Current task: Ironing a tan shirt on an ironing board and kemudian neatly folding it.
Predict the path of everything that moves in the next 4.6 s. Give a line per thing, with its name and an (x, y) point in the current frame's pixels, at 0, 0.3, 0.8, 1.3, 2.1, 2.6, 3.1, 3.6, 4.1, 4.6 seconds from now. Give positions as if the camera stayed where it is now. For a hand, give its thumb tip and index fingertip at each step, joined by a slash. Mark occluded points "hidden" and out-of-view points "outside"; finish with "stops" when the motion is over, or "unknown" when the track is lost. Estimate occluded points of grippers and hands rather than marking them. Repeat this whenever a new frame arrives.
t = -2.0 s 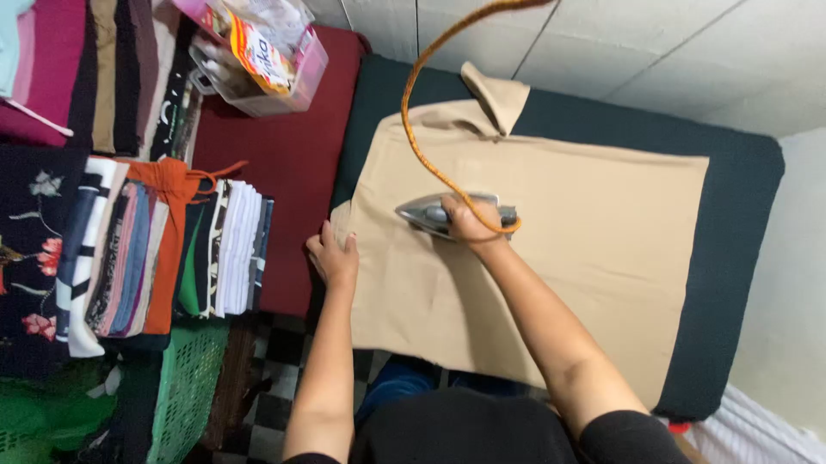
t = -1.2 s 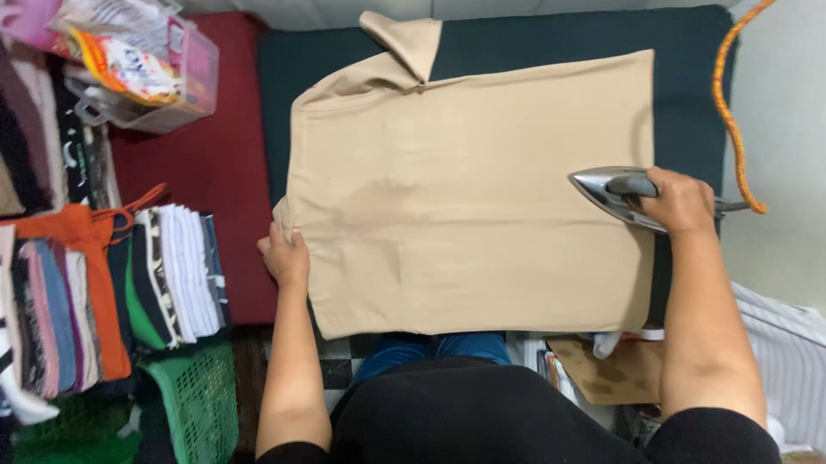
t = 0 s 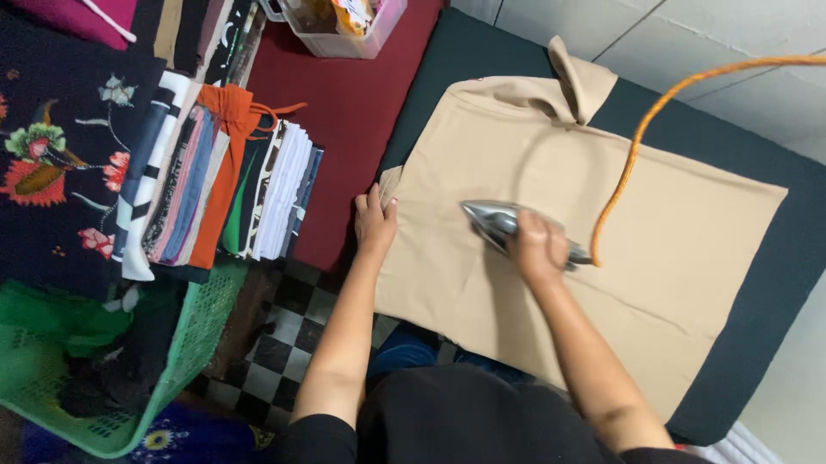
grey iron with orange cord: (511, 229) (503, 226) (489, 223) (477, 254) (489, 260) (505, 251) (510, 238) (500, 225) (485, 218) (493, 250)
tan shirt: (568, 232) (568, 232) (568, 232) (558, 245) (549, 238) (560, 228) (556, 216) (563, 230) (561, 239) (557, 240)
left hand: (395, 202)/(375, 184) (394, 205)/(373, 186) (392, 226)/(363, 215) (378, 239)/(373, 250) (382, 241)/(376, 248) (381, 239)/(378, 247) (387, 239)/(383, 245) (388, 239)/(382, 246) (385, 243)/(382, 248) (382, 243)/(379, 249)
right hand: (517, 235)/(518, 221) (511, 230)/(514, 217) (496, 228)/(504, 208) (486, 259)/(485, 245) (503, 263)/(499, 246) (513, 255)/(514, 236) (519, 238)/(520, 224) (509, 224)/(511, 210) (493, 219)/(497, 210) (501, 250)/(503, 241)

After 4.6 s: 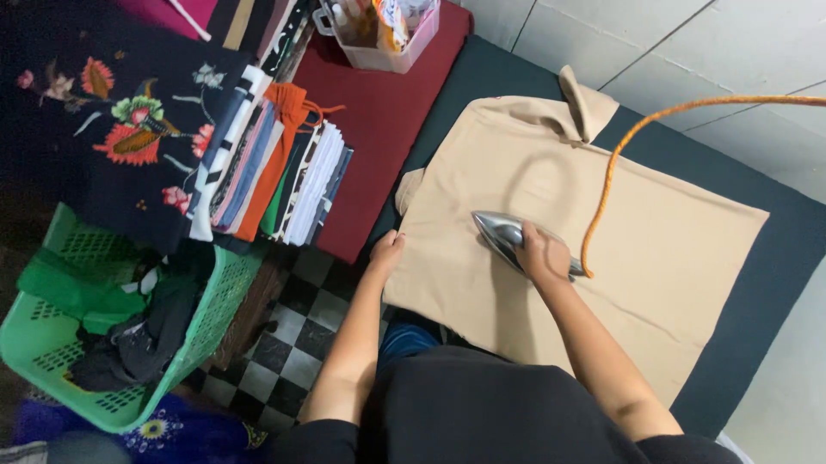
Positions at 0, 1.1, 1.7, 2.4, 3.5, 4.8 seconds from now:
grey iron with orange cord: (514, 241) (451, 275) (400, 265) (418, 293) (684, 443) (716, 439)
tan shirt: (568, 242) (559, 260) (558, 253) (560, 262) (577, 285) (575, 284)
left hand: (404, 234)/(399, 241) (385, 275)/(380, 283) (385, 295)/(386, 300) (387, 290)/(384, 291) (401, 297)/(392, 302) (458, 298)/(450, 263)
right hand: (521, 241)/(523, 233) (451, 280)/(456, 266) (407, 263)/(408, 260) (420, 299)/(425, 287) (693, 449)/(712, 437) (736, 451)/(749, 456)

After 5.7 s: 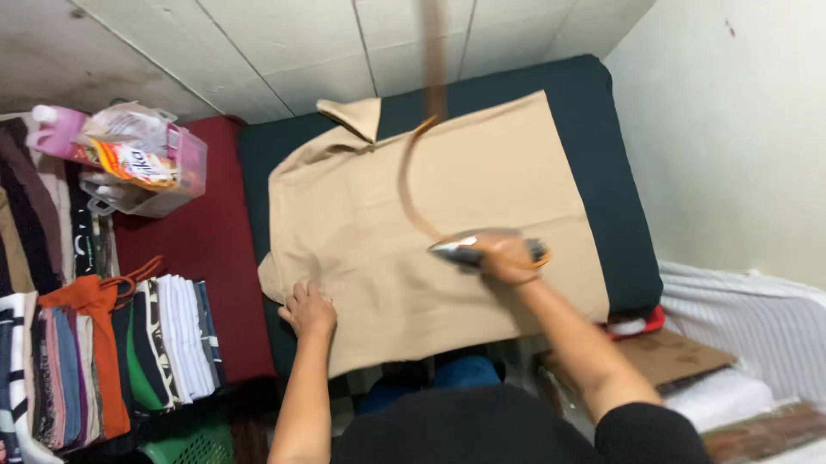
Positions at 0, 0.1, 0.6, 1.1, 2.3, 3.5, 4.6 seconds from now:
grey iron with orange cord: (480, 253) (514, 243) (531, 222) (449, 215) (445, 134) (493, 119) (260, 203)
tan shirt: (426, 236) (426, 236) (426, 236) (426, 236) (426, 236) (426, 236) (430, 207)
left hand: (331, 299)/(314, 282) (331, 300)/(313, 284) (341, 294)/(311, 268) (339, 295)/(311, 266) (339, 298)/(313, 272) (333, 299)/(303, 275) (307, 313)/(306, 319)
right hand: (477, 256)/(469, 244) (514, 238)/(512, 227) (540, 228)/(535, 210) (450, 205)/(445, 197) (444, 128)/(441, 120) (494, 115)/(496, 104) (262, 195)/(260, 188)

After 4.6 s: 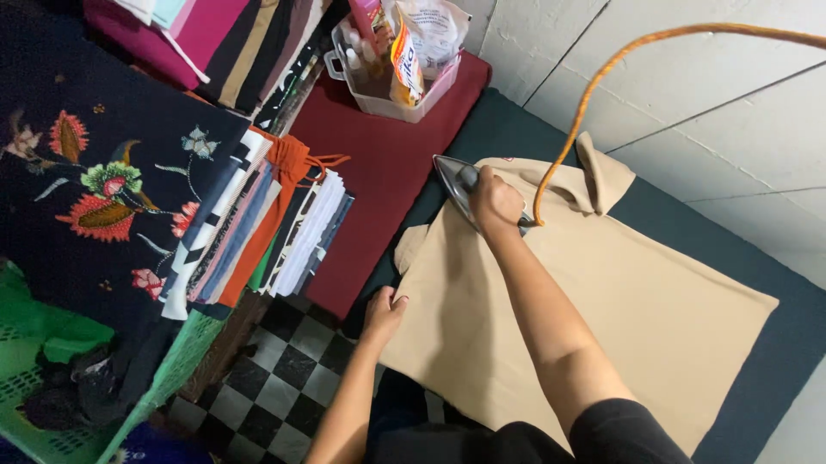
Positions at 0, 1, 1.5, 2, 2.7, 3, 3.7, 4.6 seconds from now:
grey iron with orange cord: (471, 191) (697, 316) (747, 361) (570, 264) (482, 247) (556, 290) (728, 421) (495, 275)
tan shirt: (568, 309) (536, 325) (540, 328) (547, 318) (554, 322) (537, 328) (529, 325) (542, 327)
left hand: (405, 297)/(397, 297) (401, 295)/(397, 301) (396, 292)/(393, 291) (391, 288)/(396, 291) (390, 291)/(387, 295) stops
right hand: (480, 187)/(484, 179) (712, 320)/(718, 311) (767, 365)/(776, 361) (573, 267)/(581, 257) (492, 244)/(494, 235) (567, 290)/(567, 277) (747, 428)/(752, 421) (503, 273)/(503, 268)

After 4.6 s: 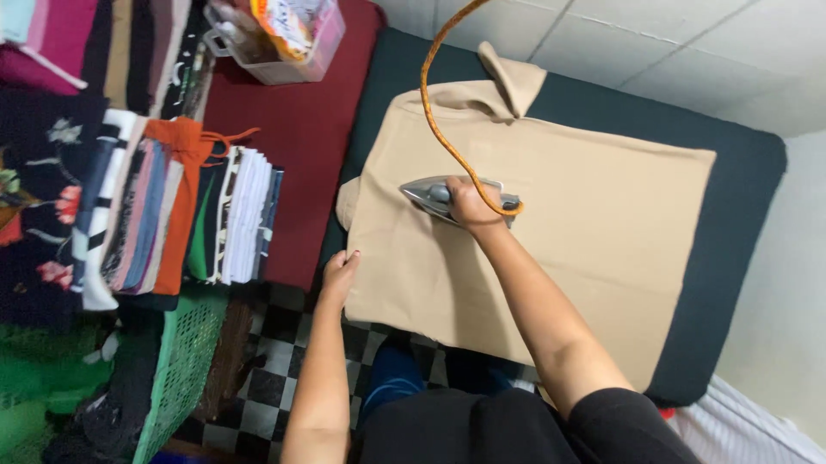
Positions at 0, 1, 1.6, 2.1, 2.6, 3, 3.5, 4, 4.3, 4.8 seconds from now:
grey iron with orange cord: (449, 200) (618, 292) (407, 250) (378, 266) (342, 302) (358, 283) (511, 348) (638, 375) (535, 324) (650, 344)
tan shirt: (523, 241) (520, 240) (500, 241) (492, 242) (496, 247) (495, 249) (515, 253) (525, 268) (538, 273) (538, 273)
left hand: (359, 252)/(362, 259) (351, 272)/(353, 275) (338, 277)/(341, 281) (338, 307)/(333, 318) (335, 308)/(339, 310) (337, 305)/(338, 311) (345, 304)/(339, 309) (351, 314)/(340, 315) (413, 315)/(411, 291) (441, 319)/(436, 279)
right hand: (456, 195)/(454, 191) (630, 306)/(632, 285) (414, 246)/(410, 241) (383, 272)/(380, 256) (349, 307)/(348, 298) (361, 286)/(359, 277) (509, 351)/(516, 340) (647, 383)/(661, 375) (545, 326)/(545, 319) (664, 339)/(662, 338)

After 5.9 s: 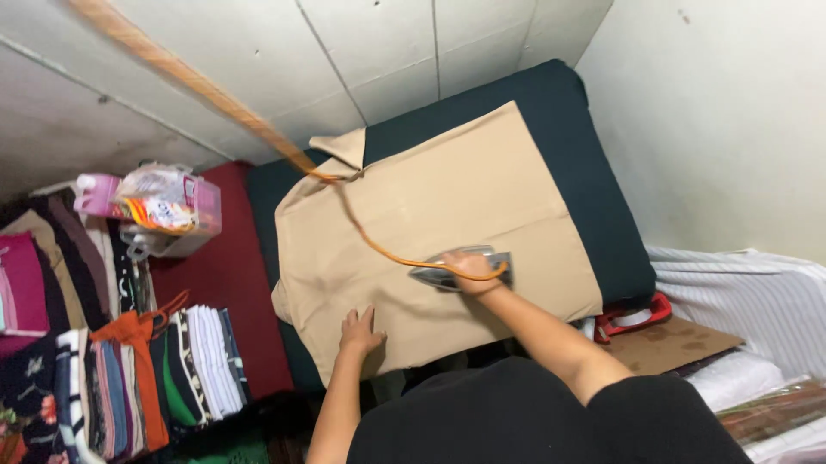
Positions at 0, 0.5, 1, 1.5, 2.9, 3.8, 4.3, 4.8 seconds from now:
grey iron with orange cord: (456, 271) (584, 238) (512, 228) (552, 204) (556, 73) (549, 82) stops
tan shirt: (426, 245) (426, 245) (426, 245) (426, 245) (426, 245) (426, 245) (413, 266) (404, 260)
left hand: (386, 335)/(370, 305) (388, 327)/(370, 301) (395, 325)/(368, 308) (397, 323)/(368, 307) (392, 324)/(363, 310) (380, 345)/(364, 328) (333, 396)/(320, 391) (342, 398)/(343, 392)
right hand: (447, 266)/(444, 255) (594, 235)/(594, 227) (519, 217)/(520, 215) (540, 190)/(557, 171) (560, 84)/(581, 79) (508, 275)/(506, 260) (551, 311)/(556, 302) (559, 297)/(591, 279)

